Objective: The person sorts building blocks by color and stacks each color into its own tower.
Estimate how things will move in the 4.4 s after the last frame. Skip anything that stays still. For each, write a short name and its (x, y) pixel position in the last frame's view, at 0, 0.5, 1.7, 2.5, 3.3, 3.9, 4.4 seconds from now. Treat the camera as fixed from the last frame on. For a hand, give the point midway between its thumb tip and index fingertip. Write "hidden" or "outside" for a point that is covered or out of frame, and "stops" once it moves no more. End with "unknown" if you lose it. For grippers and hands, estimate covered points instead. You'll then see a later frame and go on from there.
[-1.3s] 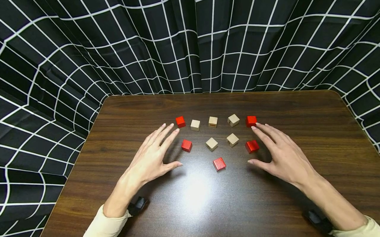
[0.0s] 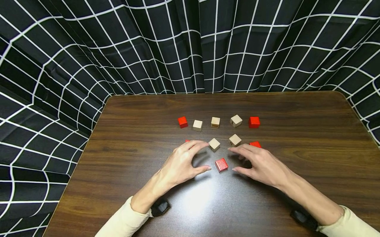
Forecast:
red wooden cube: (221, 165) (221, 165) (220, 164) (212, 161) (195, 161) (188, 161) (186, 162)
left hand: (213, 157) (218, 161) (222, 166) (213, 163) (195, 164) (188, 163) (186, 163)
right hand: (235, 161) (233, 162) (228, 165) (219, 163) (203, 164) (194, 164) (193, 165)

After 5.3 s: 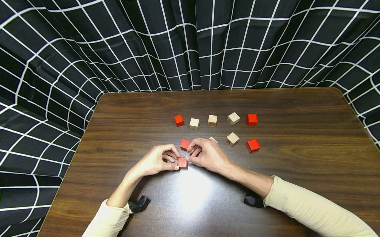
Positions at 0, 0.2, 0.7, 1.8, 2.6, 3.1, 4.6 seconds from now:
red wooden cube: (185, 145) (185, 145) (185, 145) (186, 145) (185, 146) (188, 145) (192, 161)
right hand: (192, 156) (192, 152) (191, 145) (190, 145) (190, 145) (192, 143) (195, 159)

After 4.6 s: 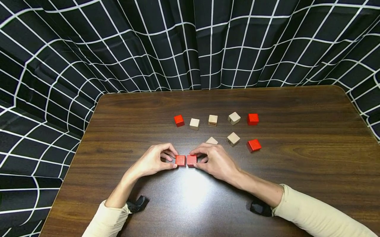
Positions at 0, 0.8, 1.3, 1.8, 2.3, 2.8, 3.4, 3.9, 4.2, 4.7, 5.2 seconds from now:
right hand: (196, 160) (195, 161) (194, 160) (194, 160) (197, 153) (209, 147) (232, 137) (246, 134) (255, 134) (258, 139) (258, 144)

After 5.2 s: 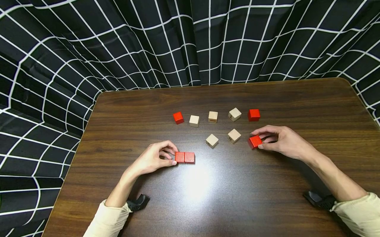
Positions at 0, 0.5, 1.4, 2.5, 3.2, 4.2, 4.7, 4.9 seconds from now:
red wooden cube: (255, 142) (255, 142) (250, 140) (226, 145) (208, 146) (190, 151) (184, 152) (182, 153)
right hand: (259, 141) (259, 142) (255, 141) (229, 147) (214, 148) (195, 153) (189, 155) (187, 156)

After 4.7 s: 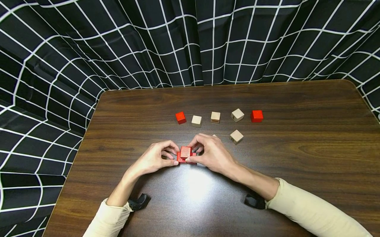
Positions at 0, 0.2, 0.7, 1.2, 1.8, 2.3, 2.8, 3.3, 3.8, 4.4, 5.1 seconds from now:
right hand: (191, 155) (189, 156) (186, 157) (186, 157) (186, 158) (186, 157) (188, 154) (196, 143) (207, 137) (220, 131) (246, 120)

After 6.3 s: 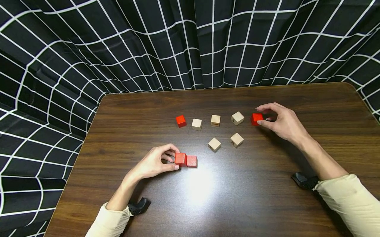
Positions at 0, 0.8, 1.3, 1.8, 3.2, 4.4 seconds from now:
red wooden cube: (257, 119) (257, 120) (257, 118) (252, 117) (228, 133) (203, 150)
right hand: (260, 116) (262, 118) (262, 117) (258, 117) (233, 133) (207, 152)

